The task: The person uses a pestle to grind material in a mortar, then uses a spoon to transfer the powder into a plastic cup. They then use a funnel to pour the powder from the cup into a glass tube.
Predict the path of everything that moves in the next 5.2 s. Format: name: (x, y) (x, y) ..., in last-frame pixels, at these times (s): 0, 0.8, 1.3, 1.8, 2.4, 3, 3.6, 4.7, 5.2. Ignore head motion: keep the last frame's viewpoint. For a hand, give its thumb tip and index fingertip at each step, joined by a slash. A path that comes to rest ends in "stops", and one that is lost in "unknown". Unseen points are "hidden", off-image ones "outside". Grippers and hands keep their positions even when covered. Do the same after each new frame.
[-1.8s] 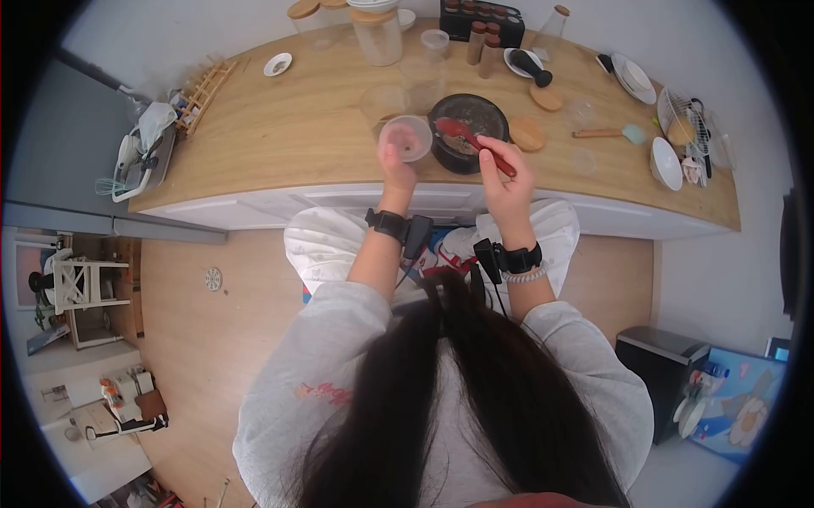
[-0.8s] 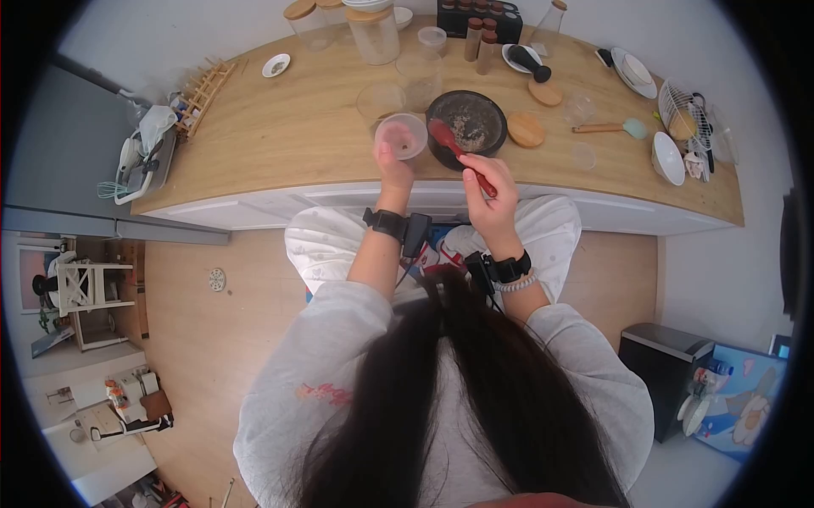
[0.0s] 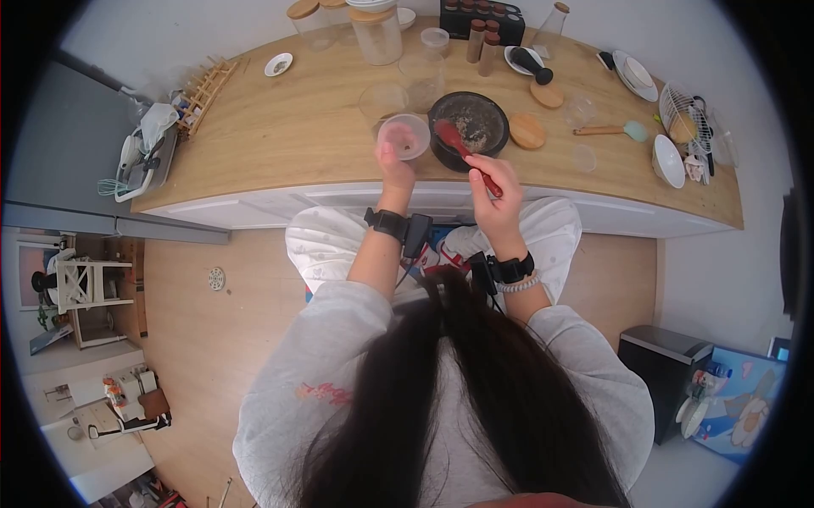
red silicone spatula spoon: (468, 156) (467, 158) (472, 156) (469, 160) (467, 158) (461, 145) (482, 142) (479, 109) (479, 108)
right hand: (475, 172)/(474, 161) (476, 173)/(474, 162) (479, 172)/(478, 163) (478, 174)/(477, 165) (475, 173)/(473, 162) (467, 163)/(467, 149) (488, 153)/(487, 144) (477, 88)/(476, 104) (481, 89)/(478, 102)

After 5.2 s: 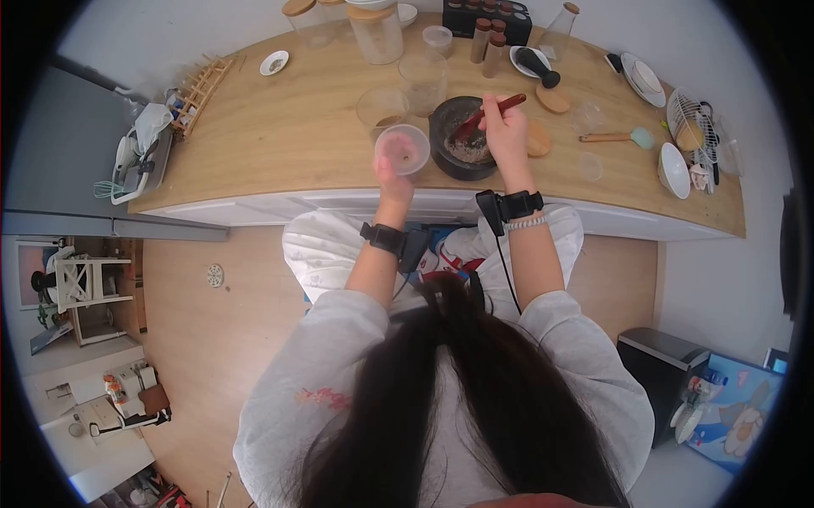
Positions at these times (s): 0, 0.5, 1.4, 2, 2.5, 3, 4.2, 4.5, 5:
right hand: (487, 97)/(483, 110) (486, 97)/(481, 112) (484, 98)/(483, 114) (482, 100)/(484, 119) (476, 105)/(478, 120) (479, 107)/(483, 127) (478, 87)/(480, 108) stops

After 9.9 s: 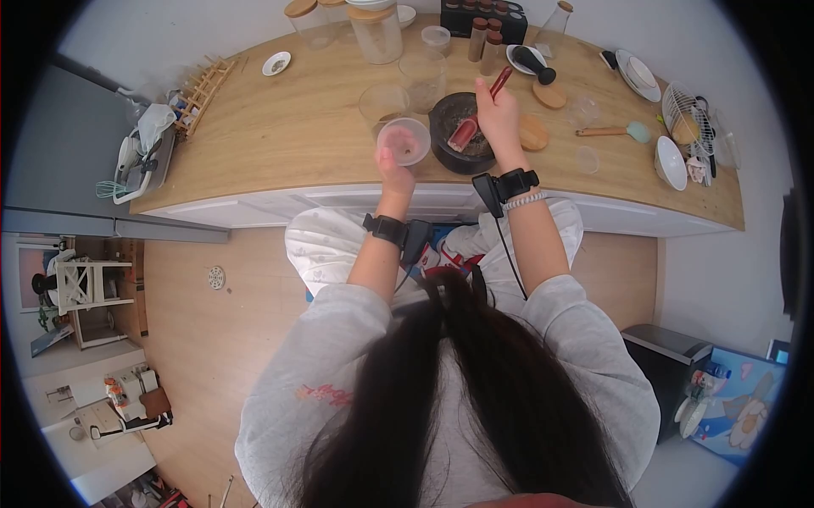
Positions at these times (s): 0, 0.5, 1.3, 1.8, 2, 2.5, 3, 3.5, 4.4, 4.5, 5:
clear plastic cup: (404, 142) (405, 142) (404, 142) (408, 141) (415, 139) (433, 136) (436, 136) (417, 136) (408, 142) (410, 143) (403, 141)
left hand: (381, 148)/(403, 132) (382, 148)/(405, 132) (382, 148)/(406, 133) (389, 145)/(407, 131) (401, 142)/(414, 130) (436, 137)/(430, 127) (436, 136)/(431, 124) (403, 141)/(415, 125) (385, 146)/(407, 130) (387, 144)/(407, 128) (375, 143)/(399, 129)
right hand: (479, 81)/(482, 104) (480, 82)/(483, 103) (488, 80)/(487, 101) (496, 77)/(492, 100) (498, 76)/(493, 100) (500, 74)/(493, 96) (491, 82)/(483, 98) (501, 95)/(487, 101) (507, 89)/(494, 93) stops

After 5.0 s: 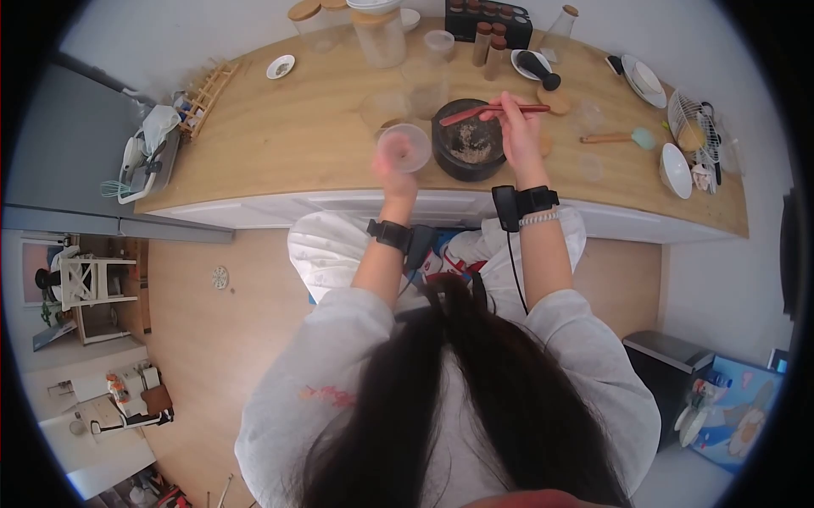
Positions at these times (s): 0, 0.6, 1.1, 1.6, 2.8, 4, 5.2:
clear plastic cup: (404, 149) (385, 147) (402, 150) (412, 152) stops
red silicone spatula spoon: (491, 109) (492, 110) (492, 110) (492, 112) (489, 119) (508, 123) (492, 122)
left hand: (376, 150)/(401, 136) (355, 153)/(392, 137) (370, 155)/(402, 138) (381, 158)/(408, 139) stops
right hand: (506, 96)/(495, 100) (506, 97)/(495, 100) (507, 97)/(495, 101) (507, 97)/(496, 106) (485, 104)/(483, 113) (513, 97)/(507, 111) (484, 102)/(484, 116)

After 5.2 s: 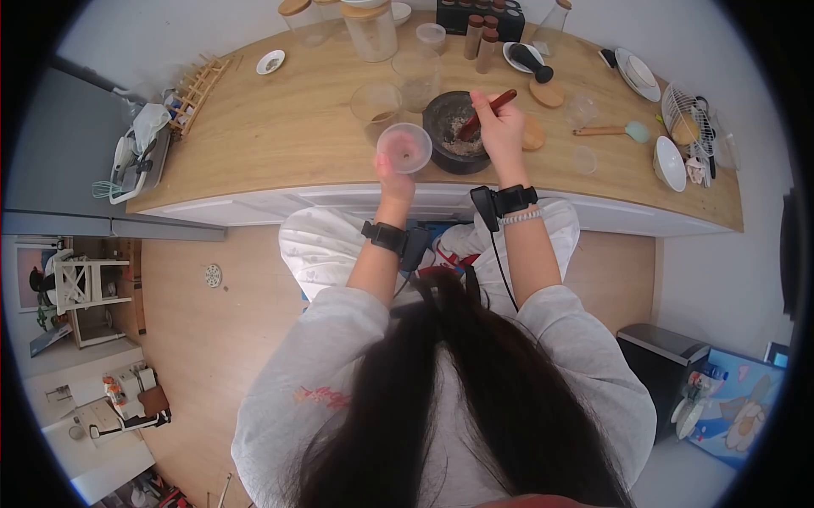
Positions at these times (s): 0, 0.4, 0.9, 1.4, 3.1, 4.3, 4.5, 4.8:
right hand: (475, 94)/(475, 108) (461, 102)/(469, 113) stops

